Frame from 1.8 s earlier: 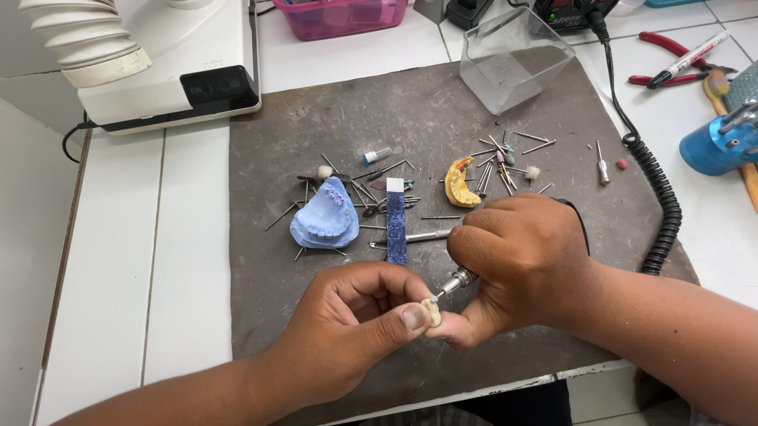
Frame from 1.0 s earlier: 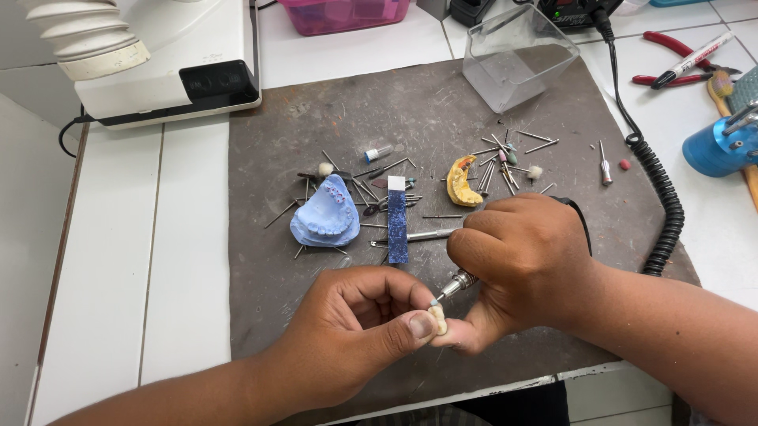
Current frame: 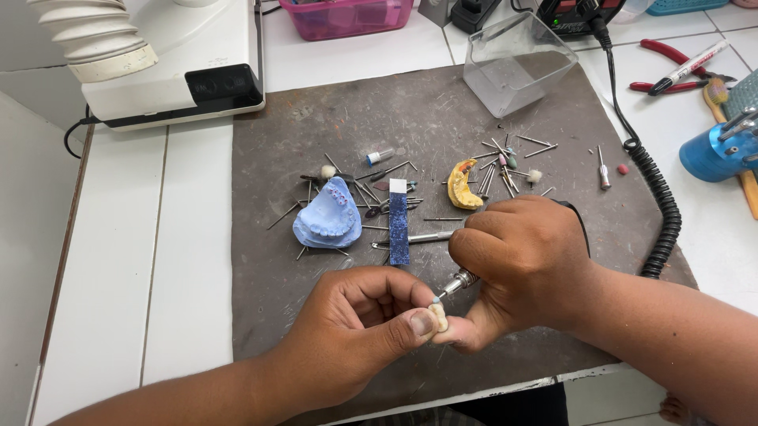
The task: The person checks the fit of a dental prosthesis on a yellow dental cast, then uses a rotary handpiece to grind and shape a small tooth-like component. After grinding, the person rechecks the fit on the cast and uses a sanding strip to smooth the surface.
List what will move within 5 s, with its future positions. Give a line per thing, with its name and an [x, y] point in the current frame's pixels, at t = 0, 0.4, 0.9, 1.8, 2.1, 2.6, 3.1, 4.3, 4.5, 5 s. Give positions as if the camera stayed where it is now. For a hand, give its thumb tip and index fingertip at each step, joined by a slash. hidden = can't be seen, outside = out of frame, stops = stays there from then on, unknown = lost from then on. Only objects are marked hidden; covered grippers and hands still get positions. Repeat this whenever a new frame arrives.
right hand: [423, 338]/[493, 270] [420, 329]/[497, 272] [420, 324]/[499, 273] [422, 322]/[495, 275] [422, 331]/[495, 275] [421, 325]/[496, 275] [421, 335]/[498, 275] [426, 349]/[494, 273] [424, 351]/[492, 272] [422, 341]/[495, 271]

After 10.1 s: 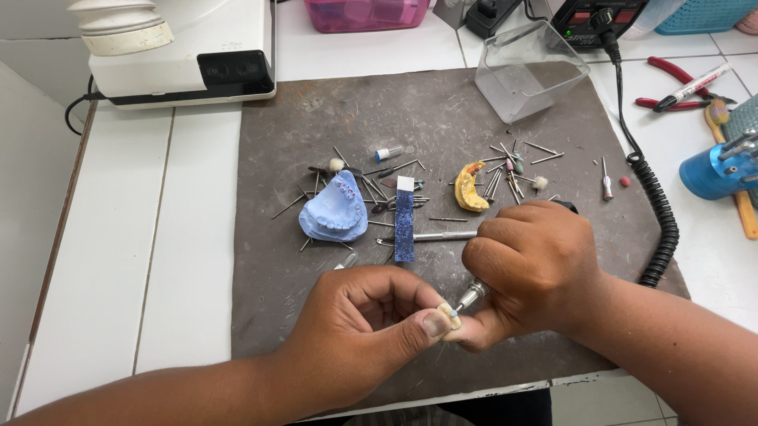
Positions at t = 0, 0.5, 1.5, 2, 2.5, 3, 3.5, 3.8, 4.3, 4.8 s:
small ivory dental prosthesis: [449, 316] [449, 318] [450, 321] [452, 323] [451, 316] [451, 319] [433, 298] [419, 279] [435, 298] [438, 287]
black and silver rotary handpiece: [476, 290] [477, 291] [480, 294] [481, 292] [480, 288] [475, 289] [479, 269] [489, 286] [516, 310] [507, 308]
left hand: [436, 321]/[442, 320] [437, 323]/[443, 321] [436, 326]/[443, 321] [438, 328]/[445, 323] [436, 323]/[443, 318] [441, 328]/[439, 325] [423, 311]/[428, 301] [411, 299]/[410, 284] [422, 314]/[421, 289] [431, 309]/[428, 290]
right hand: [430, 333]/[496, 272] [430, 328]/[503, 273] [432, 335]/[504, 275] [432, 330]/[504, 273] [430, 327]/[504, 274] [422, 325]/[501, 276] [432, 311]/[481, 261] [429, 296]/[431, 264] [446, 304]/[445, 282] [446, 289]/[445, 260]

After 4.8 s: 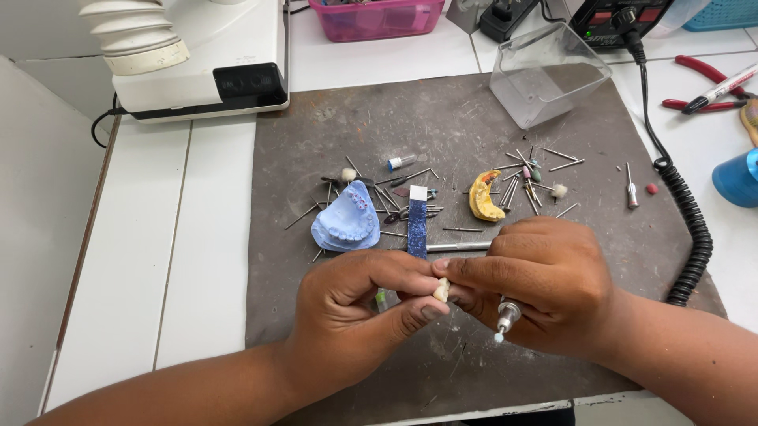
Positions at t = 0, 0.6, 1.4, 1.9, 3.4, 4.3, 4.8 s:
small ivory dental prosthesis: [442, 290] [438, 314] [450, 324] [451, 327] [450, 330] [429, 322] [421, 288]
black and silver rotary handpiece: [509, 311] [503, 298] [490, 308] [487, 306] [486, 307] [519, 187] [572, 189]
left hand: [435, 311]/[432, 293] [442, 334]/[424, 309] [451, 349]/[434, 328] [449, 349]/[436, 328] [442, 348]/[435, 331] [433, 324]/[424, 322] [419, 293]/[417, 284]
right hand: [450, 292]/[448, 264] [462, 340]/[510, 290] [447, 344]/[506, 292] [445, 346]/[510, 296] [441, 342]/[511, 299] [518, 212]/[508, 185] [554, 202]/[549, 178]

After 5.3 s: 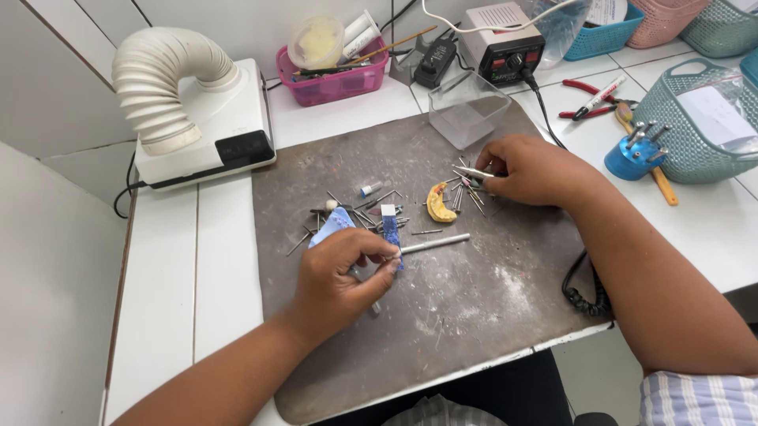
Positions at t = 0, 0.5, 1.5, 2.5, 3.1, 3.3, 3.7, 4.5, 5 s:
small ivory dental prosthesis: [396, 253] [390, 240] [396, 241] [422, 268] [426, 279] [425, 280] [423, 281] [422, 293] [420, 294]
black and silver rotary handpiece: [503, 181] [513, 185] [521, 188] stops
yellow dental cast: [437, 205] [437, 205] [436, 255] [417, 259] stops
left hand: [393, 265]/[391, 255] [390, 251]/[382, 243] [392, 250]/[390, 240] [416, 277]/[406, 259] [423, 293]/[411, 271] [424, 297]/[411, 272] [428, 302]/[412, 273] [435, 310]/[414, 277] [435, 309]/[414, 277]
right hand: [489, 187]/[485, 173] [486, 163]/[467, 137] [446, 251]/[439, 235] [431, 279]/[425, 255] [435, 293]/[431, 266] [435, 291]/[430, 265] [433, 287]/[428, 266] [432, 295]/[424, 277] [430, 295]/[423, 273]

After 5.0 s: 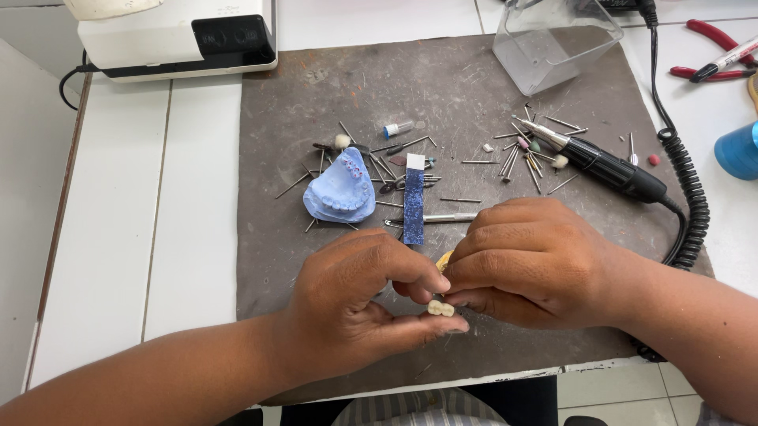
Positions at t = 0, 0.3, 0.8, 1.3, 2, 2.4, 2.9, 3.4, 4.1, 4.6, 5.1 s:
small ivory dental prosthesis: [441, 309] [441, 311] [439, 315] [438, 319] [474, 225] [495, 202] [461, 249] [454, 254] [451, 251] [457, 258] [451, 217]
yellow dental cast: [445, 263] [445, 263] [445, 263] [445, 263] [445, 263] [452, 289] [429, 276] [425, 275] [427, 276] [432, 283] [425, 246]
left hand: [459, 333]/[436, 286] [460, 330]/[438, 292] [461, 332]/[443, 300] [453, 325]/[448, 308] [453, 322]/[447, 224] [459, 328]/[457, 265] [464, 315]/[441, 248] [459, 314]/[433, 253] [455, 319]/[437, 259] [452, 332]/[453, 258] [411, 276]/[441, 217]
right hand: [453, 309]/[449, 278] [454, 309]/[451, 278] [456, 314]/[455, 286] [470, 314]/[456, 288] [476, 233]/[487, 219] [522, 210]/[503, 205] [477, 259]/[478, 240] [464, 264]/[461, 238] [472, 299]/[503, 214] [467, 273]/[469, 247] [453, 261]/[466, 202]

